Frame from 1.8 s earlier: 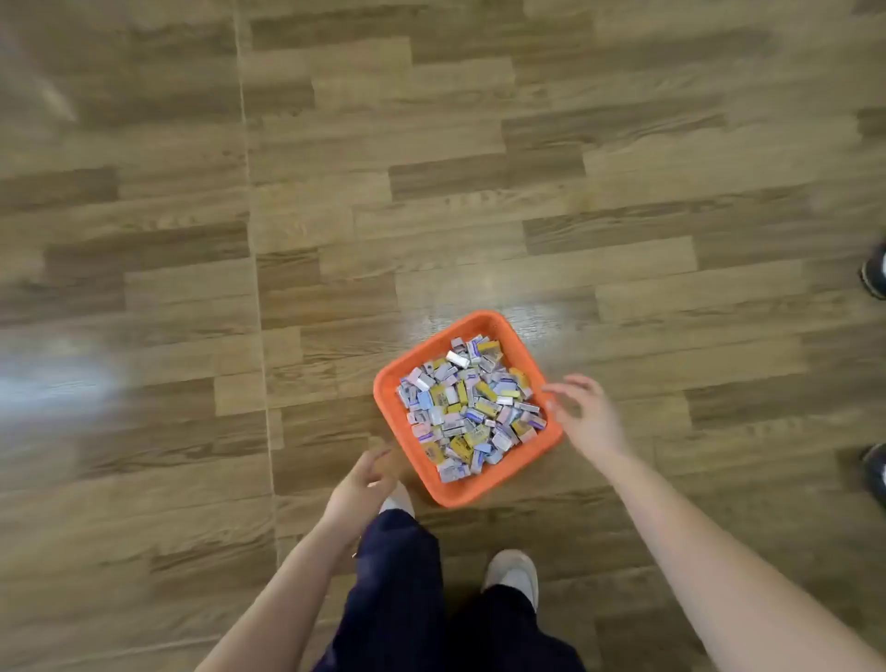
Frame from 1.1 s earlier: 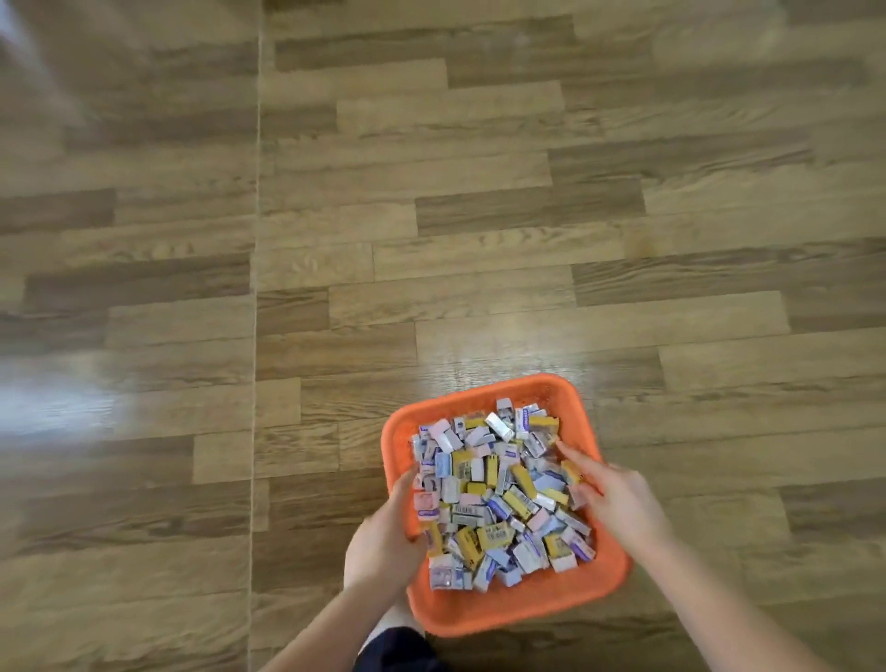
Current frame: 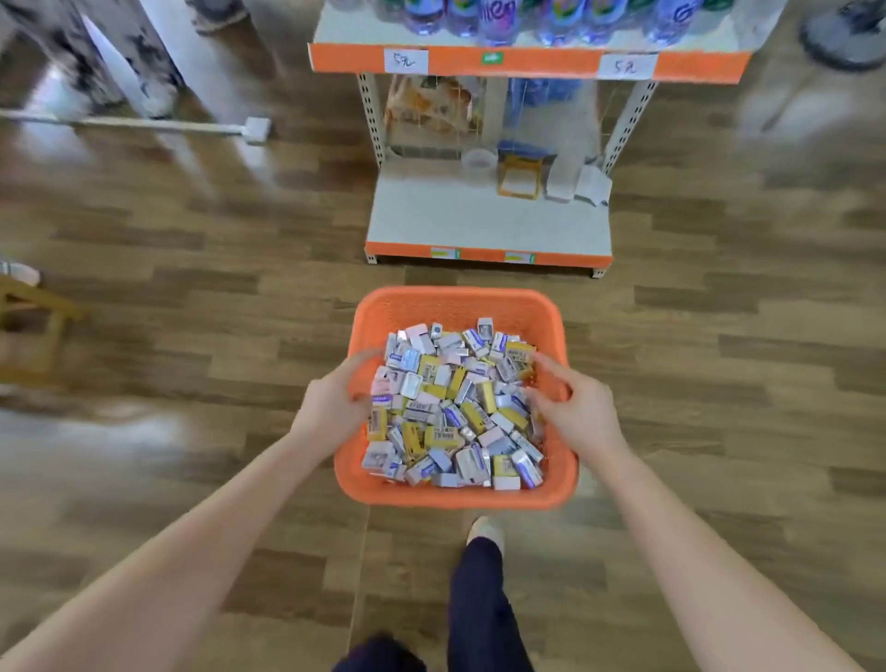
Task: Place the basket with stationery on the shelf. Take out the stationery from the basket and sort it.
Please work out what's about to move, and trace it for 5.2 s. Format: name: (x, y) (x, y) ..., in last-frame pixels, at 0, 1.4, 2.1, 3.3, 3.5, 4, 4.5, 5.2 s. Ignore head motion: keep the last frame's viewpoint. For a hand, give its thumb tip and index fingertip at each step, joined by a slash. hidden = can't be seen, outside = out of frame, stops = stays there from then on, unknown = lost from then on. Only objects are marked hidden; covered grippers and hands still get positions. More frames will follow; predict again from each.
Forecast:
orange plastic basket: (455, 398) (431, 203) (422, 194) stops
yellow 2B eraser: hidden hidden hidden (420, 194) (418, 188) (411, 181) (493, 192) (507, 214)
yellow 2B eraser: hidden hidden hidden hidden (432, 192) (474, 189) (517, 187) (521, 214)
left hand: (360, 396)/(386, 348) (395, 195)/(404, 177) (385, 186)/(383, 166) (424, 195)/(420, 176) (421, 190)/(416, 174) (417, 183)/(416, 169) (496, 194)/(493, 187) (507, 214)/(511, 204)
right hand: (527, 391)/(525, 349) (457, 195)/(459, 177) (450, 186)/(454, 168) (430, 202)/(433, 199) (434, 195)/(432, 187) (436, 189)/(432, 182) (513, 193)/(513, 187) (520, 219)/(524, 210)

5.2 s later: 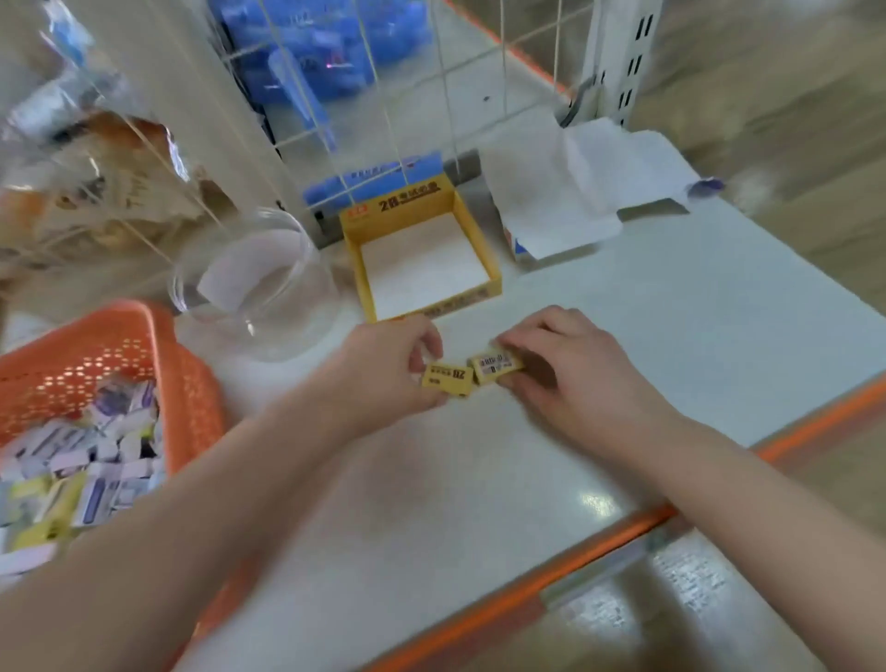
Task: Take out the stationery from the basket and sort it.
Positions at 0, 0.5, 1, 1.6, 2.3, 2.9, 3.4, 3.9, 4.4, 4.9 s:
yellow 2B eraser: (447, 378) (432, 359) stops
yellow 2B eraser: (496, 364) (486, 341) stops
yellow 2B eraser: hidden hidden hidden outside (37, 625) outside outside outside (435, 430) (448, 407)
yellow 2B eraser: hidden hidden hidden hidden hidden hidden (142, 525) (60, 492) (547, 377) (496, 382)
left hand: (450, 391)/(443, 349) (416, 354)/(404, 301) outside outside (15, 657)/(16, 593) outside outside outside (431, 459)/(421, 405) (441, 422)/(418, 356)
right hand: (501, 381)/(496, 345) (486, 356)/(491, 302) (399, 487)/(410, 395) outside (103, 552)/(61, 533) (101, 533)/(52, 488) (155, 514)/(155, 500) (56, 502)/(88, 466) (549, 404)/(528, 363) (520, 397)/(504, 343)

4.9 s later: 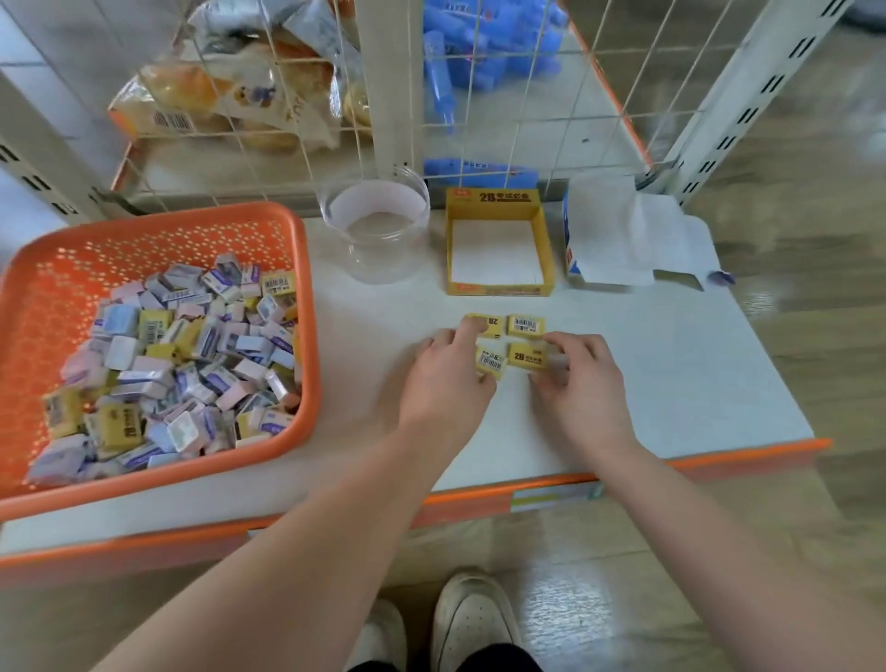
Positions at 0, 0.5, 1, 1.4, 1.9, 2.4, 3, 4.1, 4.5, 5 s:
white and purple eraser: hidden hidden hidden hidden hidden hidden (169, 365) (611, 339) stops
white and purple eraser: hidden hidden hidden hidden hidden (234, 370) (212, 356) (711, 357) (648, 327) (626, 329)
left hand: (483, 367)/(482, 319) (397, 282)/(395, 219) (116, 377)/(93, 302) (128, 432)/(142, 379) (196, 384)/(191, 347) (179, 358)/(190, 362) (180, 365)/(183, 335) (609, 344)/(611, 332) (602, 333)/(598, 309) (501, 337)/(495, 289)
right hand: (539, 372)/(540, 333) (486, 304)/(492, 241) (254, 310)/(241, 241) (194, 419)/(170, 372) (200, 375)/(216, 346) (222, 380)/(237, 352) (224, 346)/(223, 341) (692, 363)/(702, 349) (658, 340)/(657, 319) (628, 374)/(643, 328)

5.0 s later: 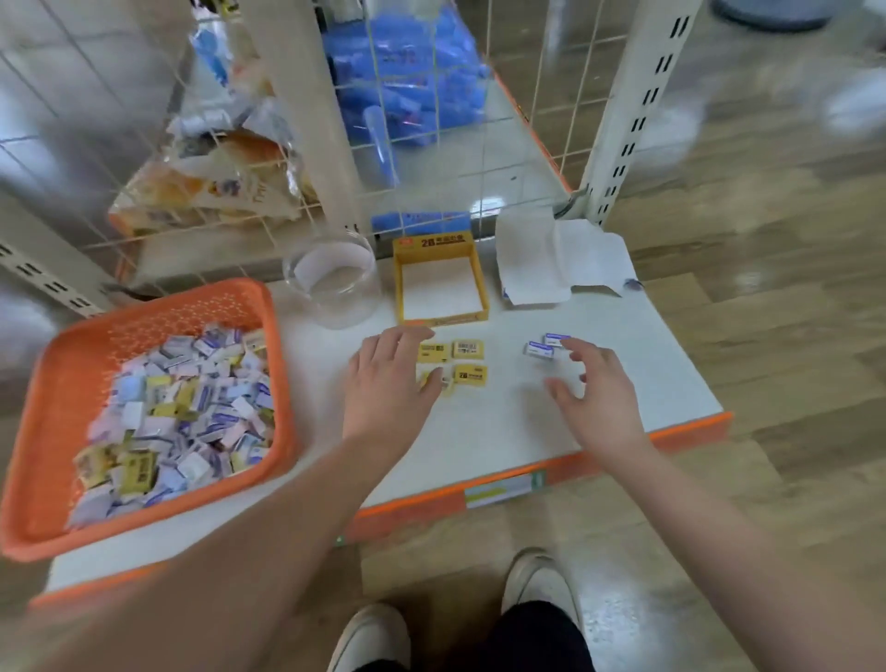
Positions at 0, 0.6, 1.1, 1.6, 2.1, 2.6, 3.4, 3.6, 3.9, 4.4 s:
small pale pink eraser: hidden hidden hidden hidden (201, 406) (335, 336) hidden hidden hidden hidden
small pink eraser: hidden hidden hidden hidden (228, 365) (374, 332) (352, 350) stops
left hand: (435, 363)/(427, 325) (161, 446)/(141, 401) (187, 470)/(192, 436) (199, 462)/(223, 417) (195, 422)/(187, 402) (328, 339)/(328, 323) (150, 448)/(159, 430) (152, 471)/(162, 434) (152, 461)/(157, 425) (49, 452)/(54, 423)
right hand: (548, 380)/(558, 340) (290, 423)/(296, 373) (235, 434)/(222, 415) (232, 421)/(240, 411) (212, 368)/(217, 357) (359, 336)/(363, 328) (238, 365)/(216, 350) (215, 400)/(200, 381) (226, 419)/(220, 404) (167, 434)/(154, 411)

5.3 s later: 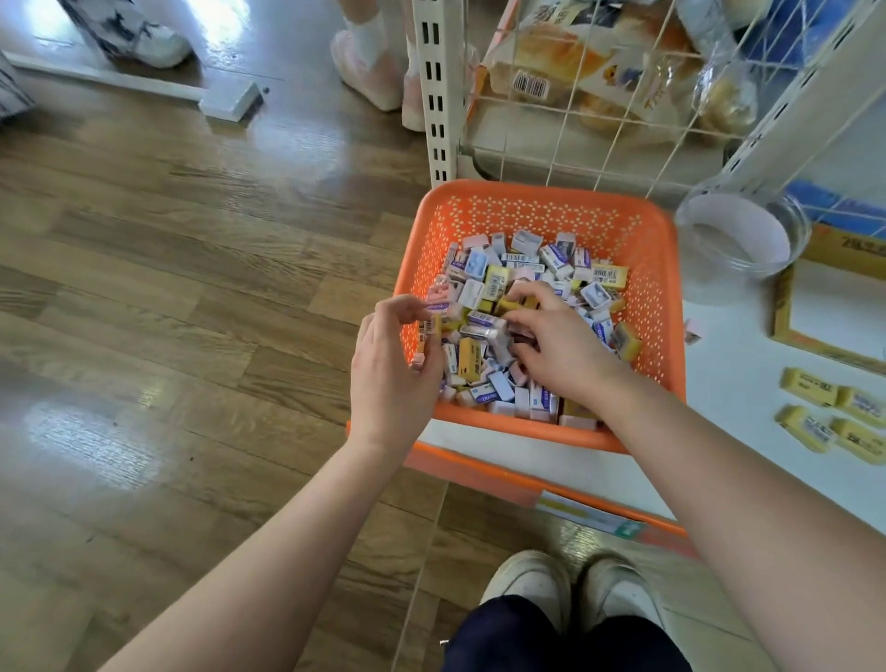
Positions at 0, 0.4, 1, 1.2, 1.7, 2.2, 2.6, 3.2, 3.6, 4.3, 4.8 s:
small pink eraser: hidden hidden hidden hidden (512, 296) (535, 289) (702, 296) (673, 333) (678, 333) (689, 334) (689, 334)
small pink eraser: hidden (538, 324) (605, 302) (608, 303) (609, 303) (628, 295) (809, 347) (714, 368) (708, 361) stops
left hand: (429, 333)/(423, 308) (431, 335)/(425, 313) (516, 284)/(516, 256) (530, 284)/(529, 240) (523, 292)/(519, 259) (563, 289)/(556, 282) (758, 322)/(749, 271) (724, 345)/(725, 291) (485, 344)/(483, 310) (491, 355)/(481, 326) (483, 340)/(481, 324)
right hand: (517, 341)/(502, 322) (552, 335)/(531, 302) (610, 311)/(595, 290) (614, 310)/(603, 288) (618, 309)/(604, 286) (644, 301)/(634, 277) (813, 350)/(802, 317) (751, 389)/(763, 337) (675, 338)/(665, 294) (553, 336)/(546, 284) (547, 337)/(545, 280)

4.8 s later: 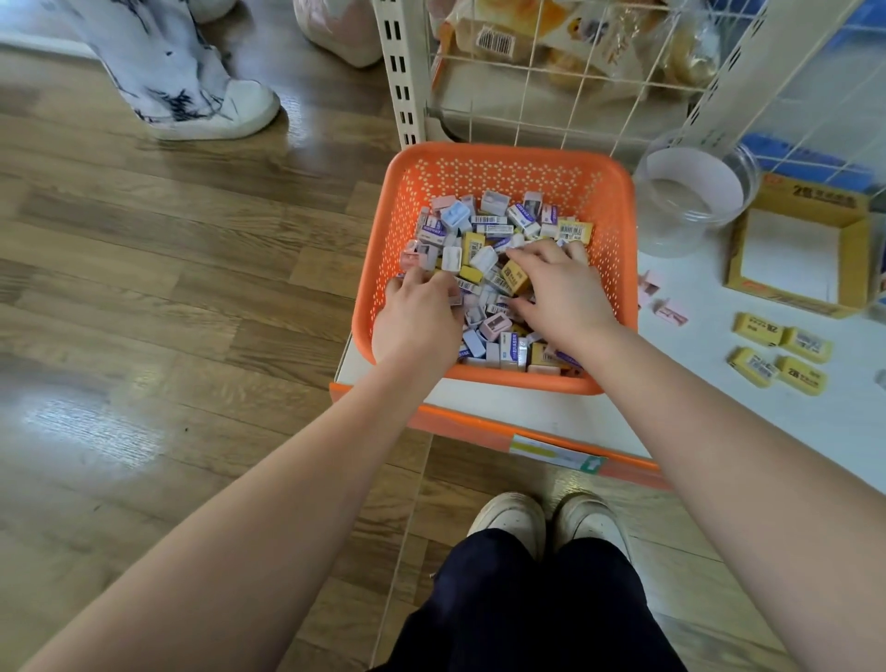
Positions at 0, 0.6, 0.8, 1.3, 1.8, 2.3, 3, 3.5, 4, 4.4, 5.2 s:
white and purple eraser: hidden (450, 275) (496, 269) (766, 335) outside outside stops
white and purple eraser: hidden (550, 263) (619, 264) (841, 374) outside outside outside stops
white and purple eraser: hidden hidden hidden hidden hidden hidden hidden hidden (492, 330) (492, 328) (765, 317)
white and purple eraser: hidden hidden hidden hidden hidden hidden hidden hidden (565, 332) (560, 333) (824, 364)
left hand: (454, 299)/(452, 284) (458, 271)/(450, 263) (507, 275)/(498, 251) (778, 343)/(783, 335) outside (767, 325)/(793, 319) (488, 297)/(496, 278) (496, 336)/(498, 319) (517, 361)/(524, 333) (514, 357)/(520, 329) (746, 319)/(770, 312)
right hand: (516, 294)/(512, 239) (533, 261)/(535, 225) (600, 271)/(611, 235) (858, 397)/(857, 371) outside outside (644, 306)/(638, 279) (559, 319)/(545, 297) (559, 341)/(564, 320) (556, 337)/(539, 307) (811, 376)/(802, 341)

